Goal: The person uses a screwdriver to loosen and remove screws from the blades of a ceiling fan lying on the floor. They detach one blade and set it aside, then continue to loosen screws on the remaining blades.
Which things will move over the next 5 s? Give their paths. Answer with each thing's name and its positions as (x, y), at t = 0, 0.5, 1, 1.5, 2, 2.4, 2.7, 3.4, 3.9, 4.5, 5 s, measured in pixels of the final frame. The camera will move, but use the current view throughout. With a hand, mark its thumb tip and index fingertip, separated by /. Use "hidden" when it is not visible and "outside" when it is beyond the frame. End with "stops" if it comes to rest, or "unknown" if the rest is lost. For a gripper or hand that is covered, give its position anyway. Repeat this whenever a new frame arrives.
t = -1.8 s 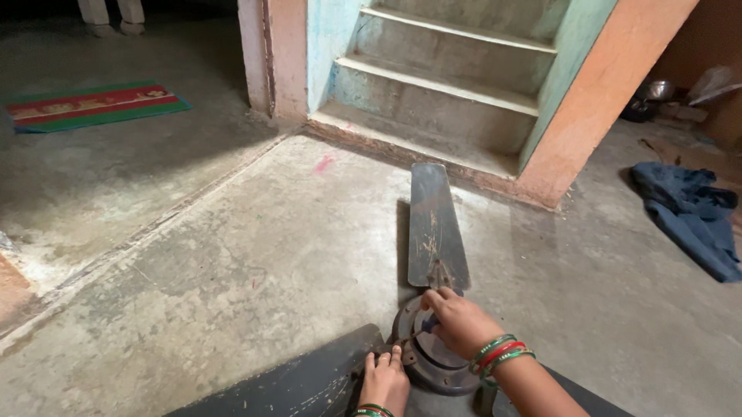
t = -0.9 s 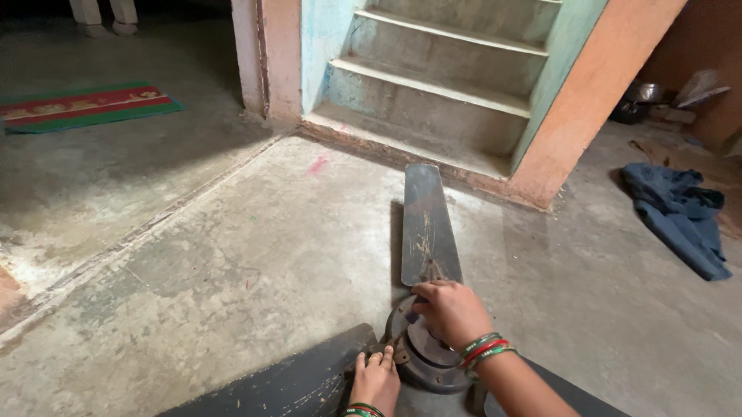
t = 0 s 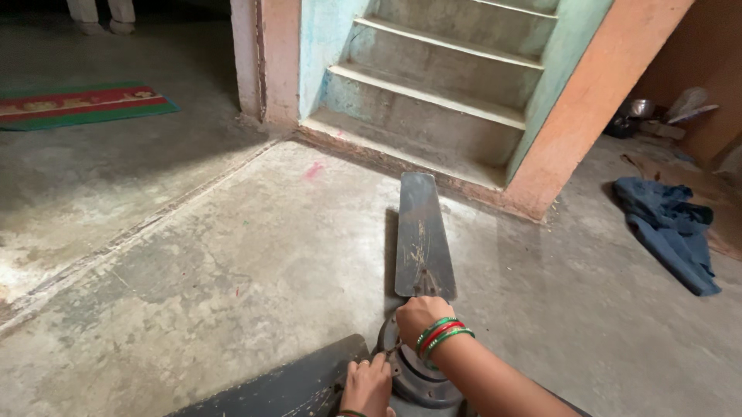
blue-handled screwdriver: (400, 338) (393, 325) (397, 332) (398, 325) (382, 338) (426, 328) (412, 328) (406, 328) (392, 337) (404, 331) (407, 335)
left hand: (384, 411)/(384, 373) (389, 372)/(387, 354) (387, 378)/(386, 353) (389, 395)/(386, 357) (385, 380)/(384, 350) (384, 391)/(384, 354) (386, 380)/(384, 351) (386, 384)/(385, 353) (392, 389)/(385, 362) (390, 390)/(385, 357) (387, 395)/(387, 356)
right hand: (410, 329)/(414, 330) (409, 328)/(397, 317) (387, 325)/(409, 321) (393, 302)/(407, 306) (377, 324)/(386, 328) (428, 309)/(434, 310) (411, 303)/(420, 309) (404, 305)/(419, 310) (385, 325)/(396, 324) (400, 313)/(422, 311) (405, 326)/(423, 322)

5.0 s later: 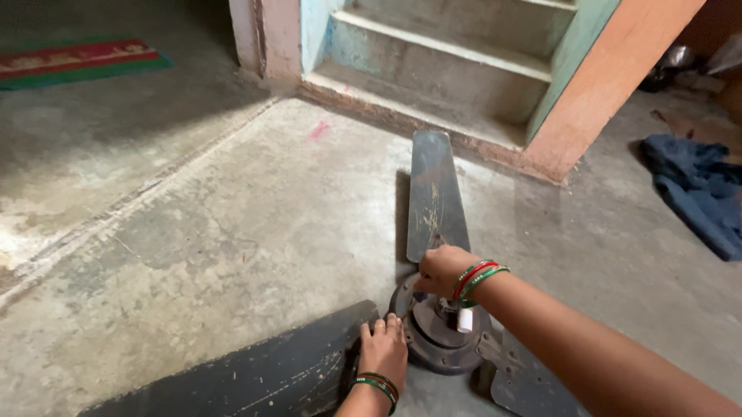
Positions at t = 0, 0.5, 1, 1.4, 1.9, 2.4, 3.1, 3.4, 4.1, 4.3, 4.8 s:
blue-handled screwdriver: (419, 297) (423, 294) (422, 294) (427, 293) (434, 292) (444, 299) (430, 299) (431, 312) (435, 297) (431, 300) (433, 308)
left hand: (398, 355)/(397, 318) (398, 381)/(395, 315) (396, 377)/(394, 316) (397, 345)/(400, 314) (396, 390)/(395, 322) (390, 367)/(393, 319) (394, 387)/(395, 322) (393, 383)/(396, 322) (391, 356)/(395, 316) (392, 352)/(395, 316) (395, 361)/(395, 318)
right hand: (417, 287)/(435, 283) (426, 278)/(443, 279) (422, 281)/(438, 280) (427, 278)/(445, 279) (440, 284)/(451, 284) (450, 285)/(480, 293) (435, 297)/(452, 291) (431, 311)/(459, 313) (440, 292)/(464, 294) (438, 295)/(460, 293) (432, 305)/(451, 314)

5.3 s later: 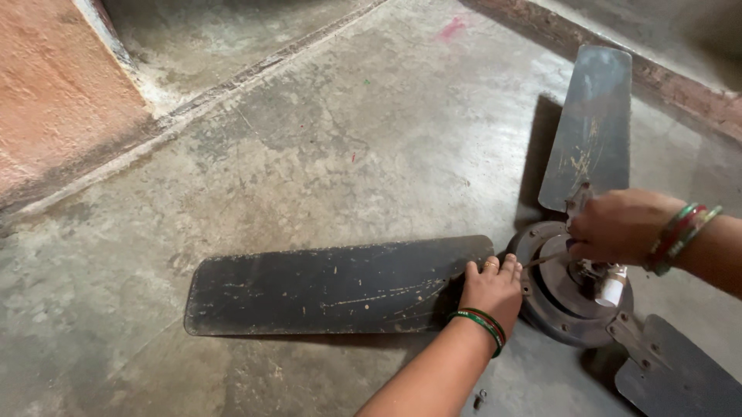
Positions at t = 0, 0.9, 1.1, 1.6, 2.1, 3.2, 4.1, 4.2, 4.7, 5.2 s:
blue-handled screwdriver: (568, 250) (562, 248) (539, 260) (577, 251) (538, 248) (569, 260) (566, 268) (564, 265) (563, 264) (564, 254)
right hand: (575, 253)/(612, 250) (566, 248)/(602, 253) (573, 271)/(582, 261) (566, 239)/(596, 265) (548, 252)/(564, 238) (576, 265)/(598, 271) (568, 265)/(601, 287) (563, 262)/(602, 290) (557, 254)/(583, 276) (549, 245)/(576, 252)

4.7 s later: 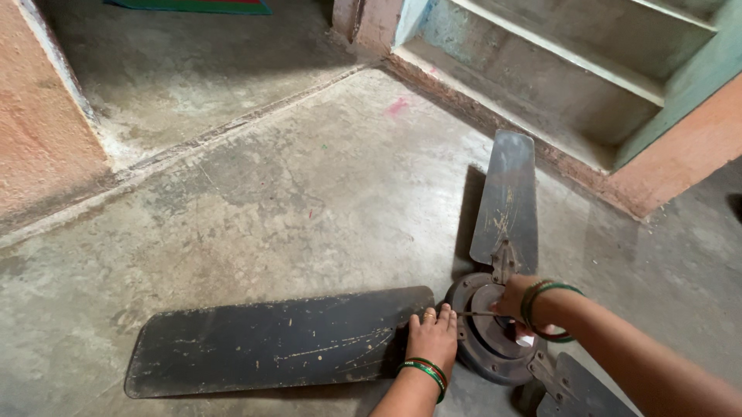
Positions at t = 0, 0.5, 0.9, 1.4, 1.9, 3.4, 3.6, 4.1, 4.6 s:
blue-handled screwdriver: (495, 314) (495, 305) (491, 306) (482, 313) (497, 295) (526, 294) (527, 295) (528, 293) (527, 304)
left hand: (441, 353)/(452, 309) (445, 343)/(451, 310) (445, 343)/(450, 310) (458, 362)/(448, 332) (486, 308)/(478, 302) (526, 306)/(519, 288) (532, 305)/(521, 291) (525, 301)/(525, 284) (517, 310)/(527, 294)
right hand: (490, 305)/(512, 325) (483, 297)/(504, 304) (479, 299)/(501, 306) (489, 315)/(507, 303) (504, 279)/(524, 276) (531, 290)/(544, 282) (534, 290)/(545, 283) (535, 295)/(549, 276) (540, 310)/(539, 291)

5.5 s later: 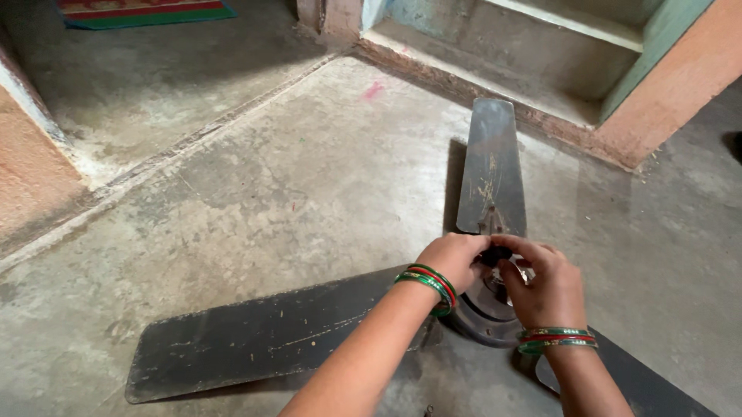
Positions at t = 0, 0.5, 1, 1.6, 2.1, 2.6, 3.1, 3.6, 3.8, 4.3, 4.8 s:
blue-handled screwdriver: (494, 255) (484, 252) (484, 253) (485, 253) (486, 256) (481, 257) (480, 262) (483, 262) (483, 259) (483, 265) (484, 258)
left hand: (482, 264)/(488, 250) (483, 264)/(469, 245) (485, 266)/(478, 252) (488, 268)/(486, 245) (484, 269)/(480, 249) (483, 268)/(485, 245) (486, 272)/(491, 247) (487, 279)/(487, 255) (481, 272)/(486, 252) (480, 277)/(485, 258) (476, 268)/(481, 254)
right hand: (505, 264)/(499, 237) (489, 264)/(502, 249) (490, 260)/(492, 238) (497, 255)/(499, 238) (493, 254)/(501, 246) (500, 260)/(493, 236) (495, 269)/(487, 245) (493, 263)/(494, 244) (499, 264)/(495, 244) (492, 261)/(497, 240) (498, 264)/(496, 241)

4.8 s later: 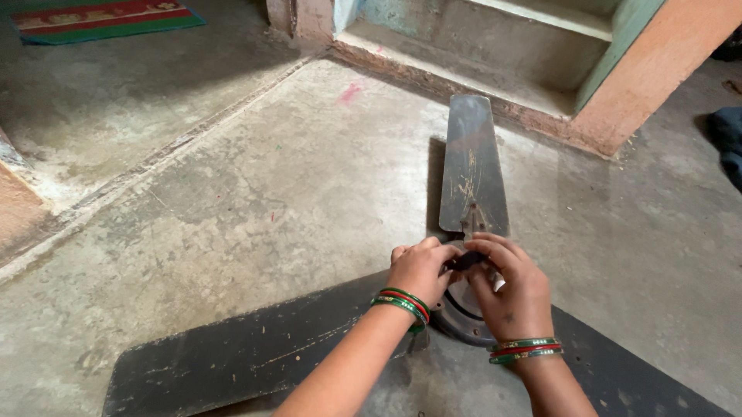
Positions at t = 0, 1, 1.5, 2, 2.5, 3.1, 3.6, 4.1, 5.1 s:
blue-handled screwdriver: (463, 262) (463, 263) (465, 265) (464, 259) (468, 257) (479, 256) (460, 259) (459, 264) (465, 260)
left hand: (456, 272)/(461, 257) (463, 283)/(452, 266) (456, 287)/(451, 267) (456, 276)/(461, 257) (460, 271)/(469, 252) (464, 273)/(474, 253) (465, 280)/(447, 257) (463, 282)/(451, 262) (457, 273)/(460, 262)
right hand: (475, 268)/(472, 245) (468, 266)/(469, 243) (462, 265)/(470, 247) (474, 261)/(472, 237) (475, 259)/(478, 231) (475, 257)/(496, 228) (477, 263)/(470, 239) (469, 259)/(479, 251) (473, 257)/(475, 241)

